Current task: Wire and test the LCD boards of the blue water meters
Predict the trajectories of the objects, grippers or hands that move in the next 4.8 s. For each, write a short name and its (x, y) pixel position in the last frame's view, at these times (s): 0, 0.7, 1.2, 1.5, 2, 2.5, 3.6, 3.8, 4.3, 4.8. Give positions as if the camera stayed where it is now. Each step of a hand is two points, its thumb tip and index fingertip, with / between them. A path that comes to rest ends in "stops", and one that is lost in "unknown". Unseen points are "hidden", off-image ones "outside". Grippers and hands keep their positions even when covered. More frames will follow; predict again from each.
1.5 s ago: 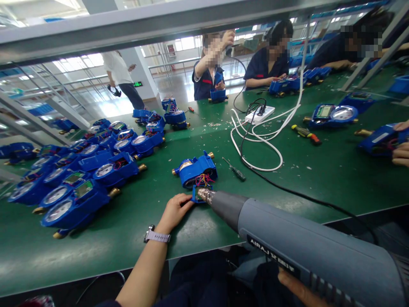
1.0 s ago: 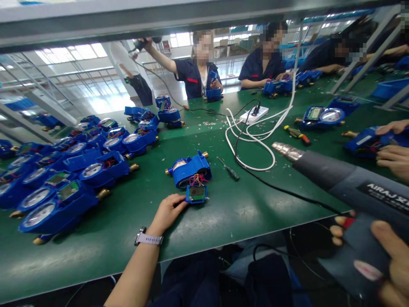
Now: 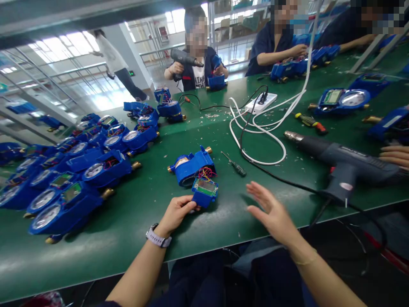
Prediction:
LCD board in blue housing: (204, 191) (206, 196) (206, 194) (206, 195) (205, 195) (205, 195) (208, 196) (199, 201) (196, 199) (195, 199)
left hand: (197, 202)/(201, 205) (194, 198)/(202, 195) (193, 213)/(197, 191) (193, 221)/(195, 192) (194, 221)/(193, 189) (198, 222)/(193, 187) (177, 184)/(181, 198) (182, 184)/(201, 186) (183, 183)/(204, 188) (184, 183)/(204, 188)
right hand: (250, 203)/(253, 182) (209, 206)/(212, 185) (208, 204)/(214, 185) (209, 205)/(215, 185) (208, 205)/(213, 185) (208, 205)/(213, 185) (211, 199)/(207, 186) (201, 204)/(199, 188) (225, 181)/(228, 171) (237, 172)/(237, 167)

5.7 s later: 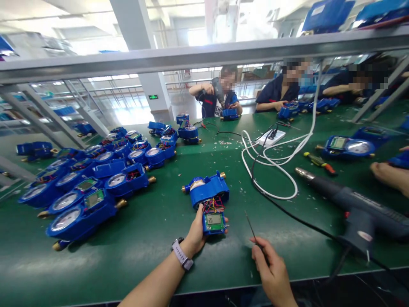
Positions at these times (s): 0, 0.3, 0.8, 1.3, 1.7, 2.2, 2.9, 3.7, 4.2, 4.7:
dark-handled screwdriver: (258, 243) (254, 248) (252, 246) (250, 250) (242, 257) (232, 243) (223, 240) (218, 240) stops
left hand: (204, 202)/(222, 210) (204, 203)/(221, 210) (210, 228)/(221, 220) (221, 230)/(221, 226) (221, 233)/(217, 224) (220, 235)/(218, 223) (218, 238)/(222, 228) (217, 242)/(222, 224) (216, 239)/(222, 222) (219, 236)/(222, 223)
right hand: (255, 247)/(251, 240) (251, 249)/(247, 249) (253, 252)/(248, 236) (248, 255)/(244, 233) (243, 269)/(235, 241) (234, 255)/(224, 236) (231, 251)/(216, 234) (234, 256)/(215, 235) (237, 263)/(215, 232) (234, 265)/(214, 236)

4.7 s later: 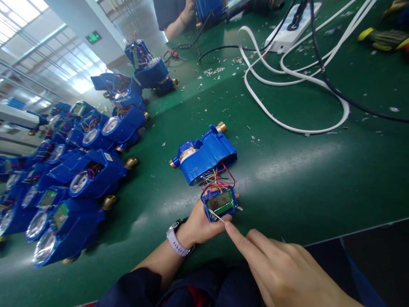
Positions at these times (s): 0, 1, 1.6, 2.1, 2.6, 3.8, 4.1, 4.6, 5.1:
dark-handled screwdriver: (233, 229) (236, 232) (233, 229) (237, 240) (236, 238) (251, 243) (251, 240) stops
left hand: (234, 217)/(234, 196) (235, 217)/(235, 197) (232, 229)/(232, 194) (229, 219)/(231, 194) (230, 217)/(231, 191) (229, 235)/(240, 204) (220, 231)/(242, 207) (215, 253)/(239, 195) (223, 252)/(238, 190)
right hand: (266, 259)/(227, 224) (248, 246)/(221, 222) (258, 253)/(224, 227) (239, 244)/(221, 231) (239, 247)/(218, 235) (251, 251)/(230, 226) (248, 247)/(230, 224) (264, 253)/(234, 235) (273, 260)/(242, 238)

